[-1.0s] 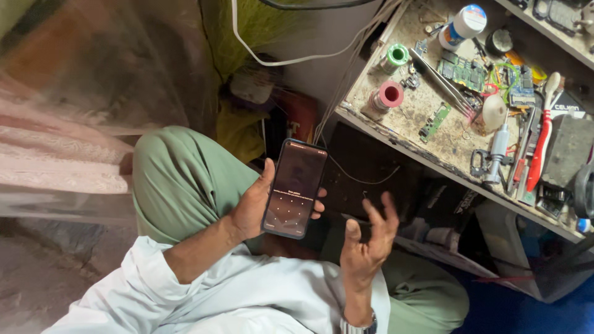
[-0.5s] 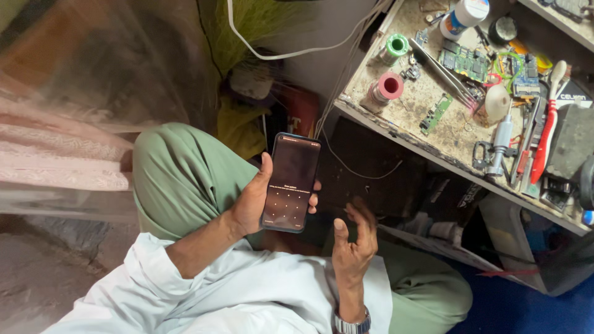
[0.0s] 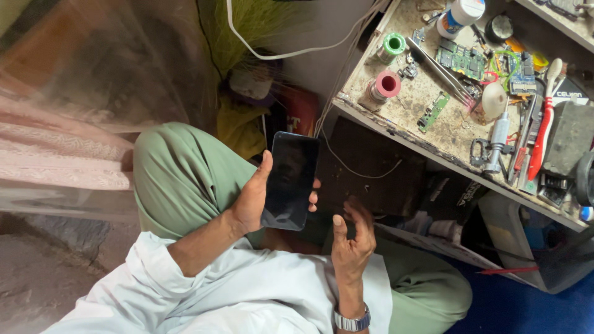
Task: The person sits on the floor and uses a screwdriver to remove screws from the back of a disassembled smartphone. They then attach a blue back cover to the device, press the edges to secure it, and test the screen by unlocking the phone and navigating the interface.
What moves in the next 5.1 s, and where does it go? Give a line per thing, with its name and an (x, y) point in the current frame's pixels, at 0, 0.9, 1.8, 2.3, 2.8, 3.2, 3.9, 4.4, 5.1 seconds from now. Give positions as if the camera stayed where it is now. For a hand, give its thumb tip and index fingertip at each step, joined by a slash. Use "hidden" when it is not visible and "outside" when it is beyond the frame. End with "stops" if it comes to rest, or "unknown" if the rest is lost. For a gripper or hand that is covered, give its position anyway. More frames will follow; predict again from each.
blue smartphone: (291, 181) (291, 179) (288, 177) (288, 177) (292, 181) (296, 187) (302, 191) (296, 188) (296, 186)
left hand: (263, 150)/(312, 162) (262, 153)/(305, 161) (259, 153)/(302, 160) (258, 149)/(307, 160) (262, 152)/(311, 163) (267, 155)/(317, 172) (276, 161)/(323, 179) (269, 157)/(317, 171) (267, 156)/(317, 172)
right hand: (335, 215)/(345, 206) (266, 233)/(285, 208) (253, 240)/(276, 207) (309, 240)/(318, 217) (345, 235)/(342, 226) (301, 238)/(318, 213) (312, 224)/(324, 213) (293, 245)/(306, 231) (291, 248)/(309, 223)

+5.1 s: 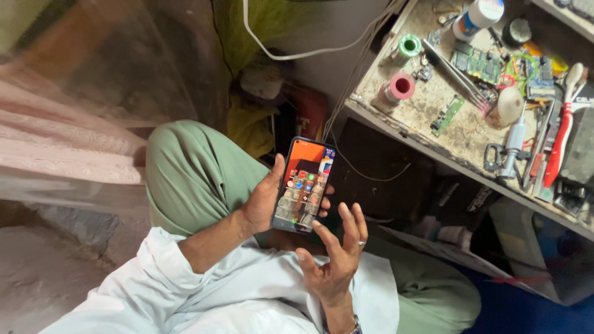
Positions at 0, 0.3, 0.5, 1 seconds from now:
right hand: (296, 248)/(316, 224) (299, 249)/(317, 224) (297, 250)/(312, 228) (279, 257)/(295, 230)

